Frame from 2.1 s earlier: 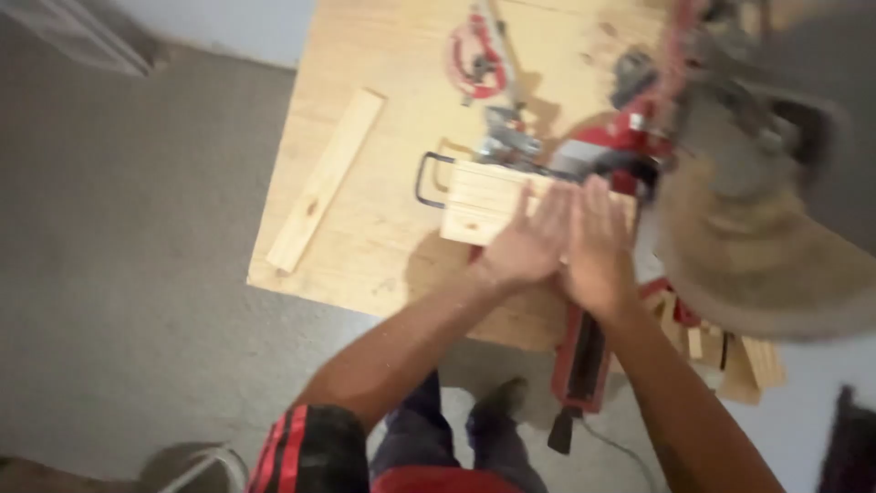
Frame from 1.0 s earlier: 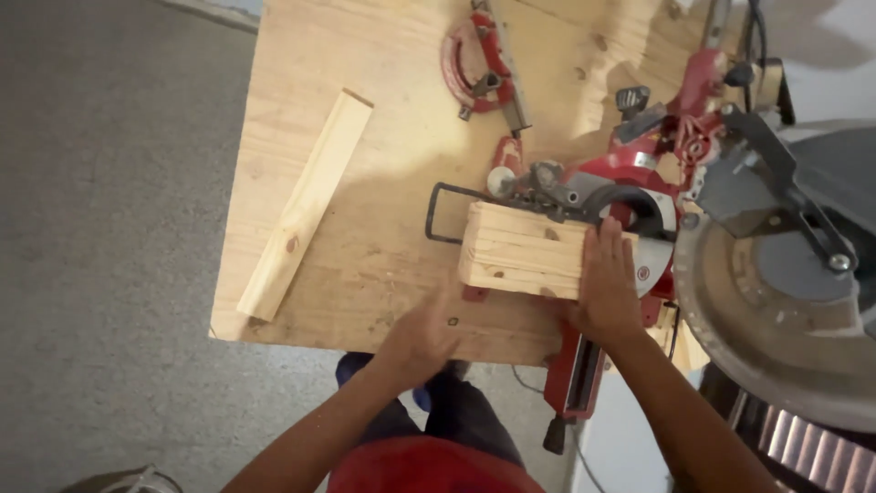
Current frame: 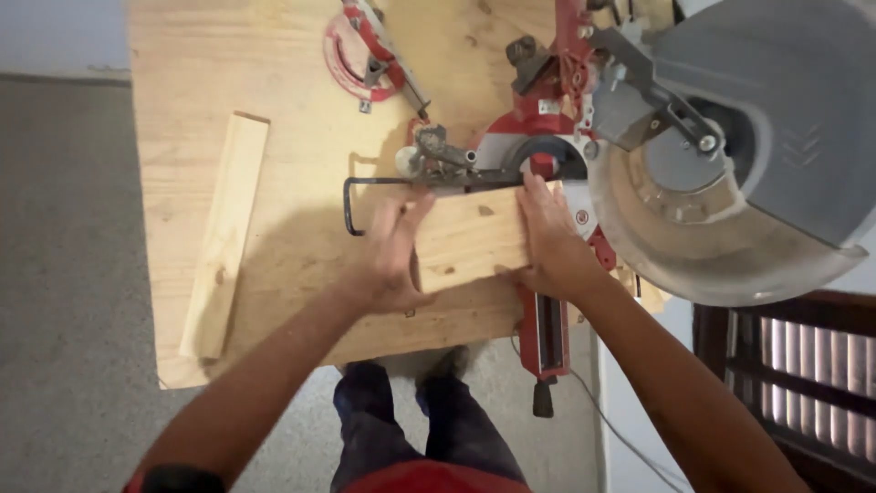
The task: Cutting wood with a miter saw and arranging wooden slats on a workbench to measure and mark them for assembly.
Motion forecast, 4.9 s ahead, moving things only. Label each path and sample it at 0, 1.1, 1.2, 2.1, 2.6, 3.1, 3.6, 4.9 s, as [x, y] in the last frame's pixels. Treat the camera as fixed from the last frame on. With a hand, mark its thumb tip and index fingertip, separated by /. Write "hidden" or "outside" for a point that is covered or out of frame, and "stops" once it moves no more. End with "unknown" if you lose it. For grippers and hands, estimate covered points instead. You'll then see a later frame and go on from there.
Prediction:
stack of short pine slats: [482, 236] outside outside outside outside outside outside outside
left hand: [454, 285]/[429, 198] outside outside outside outside outside outside outside
right hand: [498, 280]/[521, 190] outside outside outside outside outside outside outside

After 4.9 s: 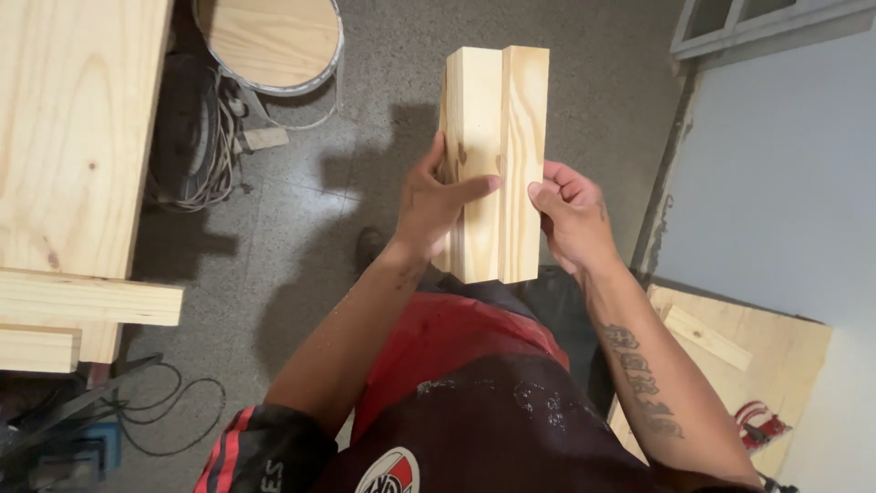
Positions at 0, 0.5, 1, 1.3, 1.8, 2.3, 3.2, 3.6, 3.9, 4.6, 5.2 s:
stack of short pine slats: [493, 164] [468, 108] outside outside outside outside outside outside outside outside outside
short wavy-grained pine slat: [523, 164] [565, 103] outside hidden hidden hidden hidden hidden hidden hidden hidden
left hand: [519, 183]/[450, 128] [496, 133]/[452, 71] outside outside outside outside outside outside outside outside outside
right hand: [528, 186]/[522, 164] [576, 125]/[575, 106] outside outside outside outside outside outside outside outside outside

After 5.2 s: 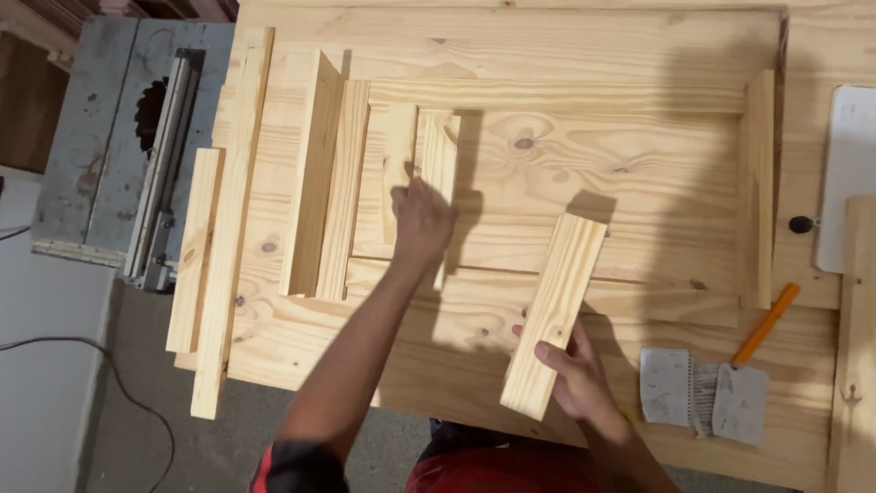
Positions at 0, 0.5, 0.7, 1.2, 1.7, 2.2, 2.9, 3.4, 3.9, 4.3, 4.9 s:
stack of short pine slats: [556, 315] [579, 345] [570, 337] [558, 299] [603, 317] [627, 327] [633, 302] [732, 299] [716, 311] [695, 264] [697, 222]
short pine slat with two edge knots: [438, 194] [444, 175] [443, 176] stops
short pine slat with an oval knot: hidden hidden hidden hidden hidden hidden hidden [600, 213] [558, 188] stops
left hand: [438, 216]/[399, 170] [464, 168]/[430, 160] [473, 183]/[428, 154] [574, 324]/[543, 315] [507, 193]/[479, 176] [506, 193]/[481, 174] [653, 342]/[618, 277] [619, 228]/[594, 211] [571, 195]/[538, 174] [708, 273]/[654, 232] [661, 189]/[611, 170]
right hand: [539, 352]/[544, 304] [573, 387]/[559, 329] [561, 378]/[552, 322] [553, 340]/[584, 294] [596, 342]/[590, 300] [631, 363]/[615, 308] [601, 357]/[644, 308] [734, 323]/[718, 275] [730, 347]/[709, 292] [701, 290]/[715, 259] [693, 232]/[687, 222]

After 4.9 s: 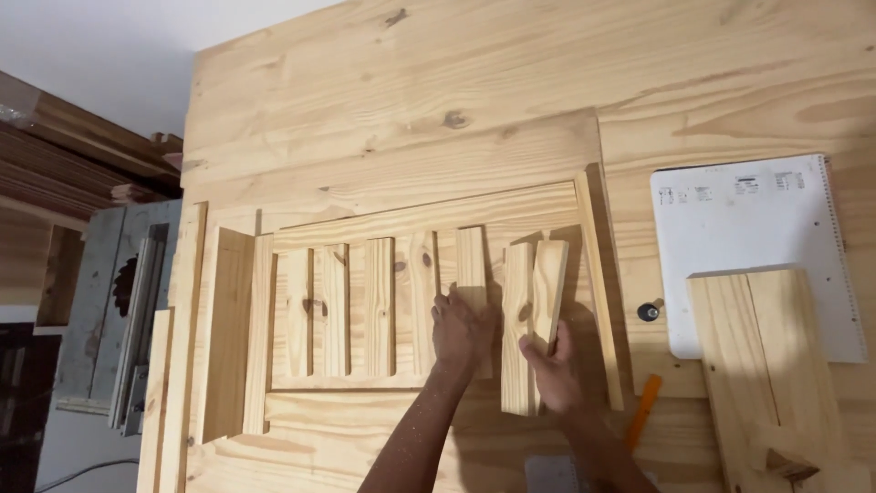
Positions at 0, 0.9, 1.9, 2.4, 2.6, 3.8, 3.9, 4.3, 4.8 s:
short pine slat with a small side knot: [517, 329] [519, 299] [505, 292] [506, 292] [505, 292] [511, 290] stops
short wavy-grained pine slat: [547, 308] [551, 293] [546, 287] [548, 288] [545, 288] [558, 286] [558, 286] [568, 282] [561, 281]
left hand: [488, 300]/[451, 284] [538, 311]/[519, 275] [524, 304]/[503, 268] [523, 303]/[503, 272] [521, 306]/[507, 277] [528, 326]/[522, 288] [533, 325]/[527, 287] [540, 323]/[528, 285] [527, 313]/[514, 280]
right hand: [522, 338]/[533, 321] [550, 312]/[569, 270] [525, 313]/[542, 273] [526, 326]/[540, 278] [525, 330]/[536, 283] [534, 333]/[548, 287] [536, 338]/[551, 290] [543, 328]/[556, 284] [539, 326]/[546, 287]

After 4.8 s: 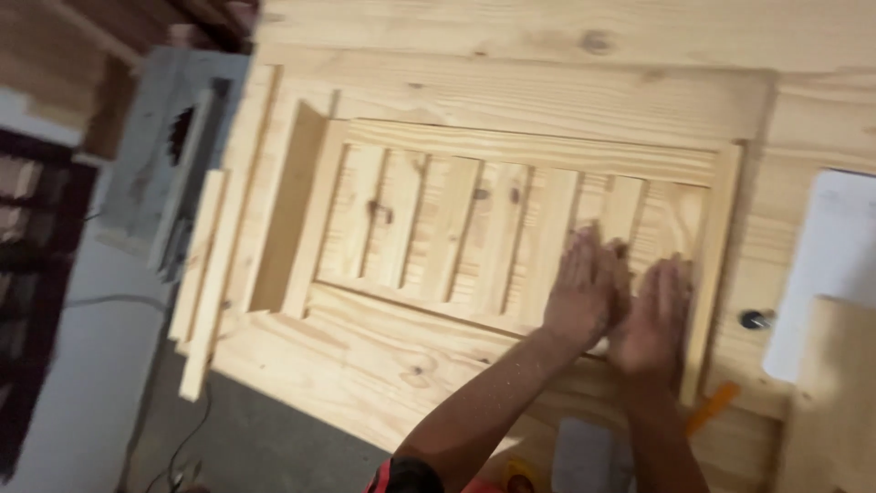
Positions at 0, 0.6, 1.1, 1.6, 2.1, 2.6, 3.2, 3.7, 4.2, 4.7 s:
left hand: [619, 286]/[615, 249] [368, 228]/[361, 210] [361, 224]/[352, 202] [402, 227]/[399, 215] [401, 236]/[403, 207] [392, 234]/[391, 203] [446, 254]/[443, 224] [447, 251]/[445, 223] [506, 270]/[504, 238] [488, 269]/[492, 233]
right hand: [626, 304]/[654, 267] [566, 323]/[582, 295] [566, 322]/[581, 293] [565, 326]/[582, 294] [566, 320]/[580, 292] [563, 317]/[576, 292] [566, 322]/[578, 292] [566, 320]/[578, 292] [567, 320]/[579, 292] [571, 325]/[582, 294]

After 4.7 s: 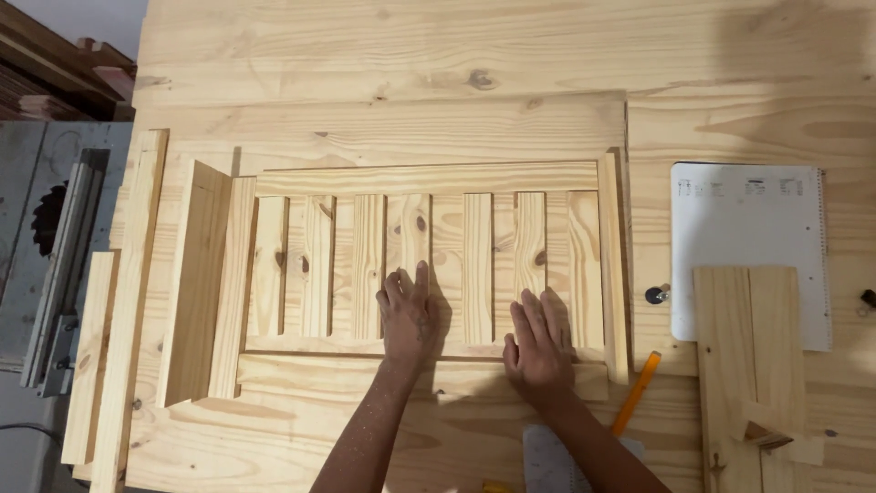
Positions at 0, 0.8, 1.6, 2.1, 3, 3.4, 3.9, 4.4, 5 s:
left hand: [423, 301]/[420, 264] [491, 313]/[491, 280] [387, 394]/[360, 360] [365, 387]/[344, 362] [391, 334]/[348, 302] [398, 188]/[377, 156] [392, 179]/[358, 161] [396, 188]/[364, 169] [393, 186]/[363, 175]
right hand: [511, 336]/[514, 304] [513, 332]/[514, 305] [538, 390]/[532, 373] [530, 383]/[528, 368] [507, 310]/[508, 282] [514, 192]/[535, 161] [521, 186]/[541, 161] [525, 189]/[542, 167] [523, 193]/[540, 173]

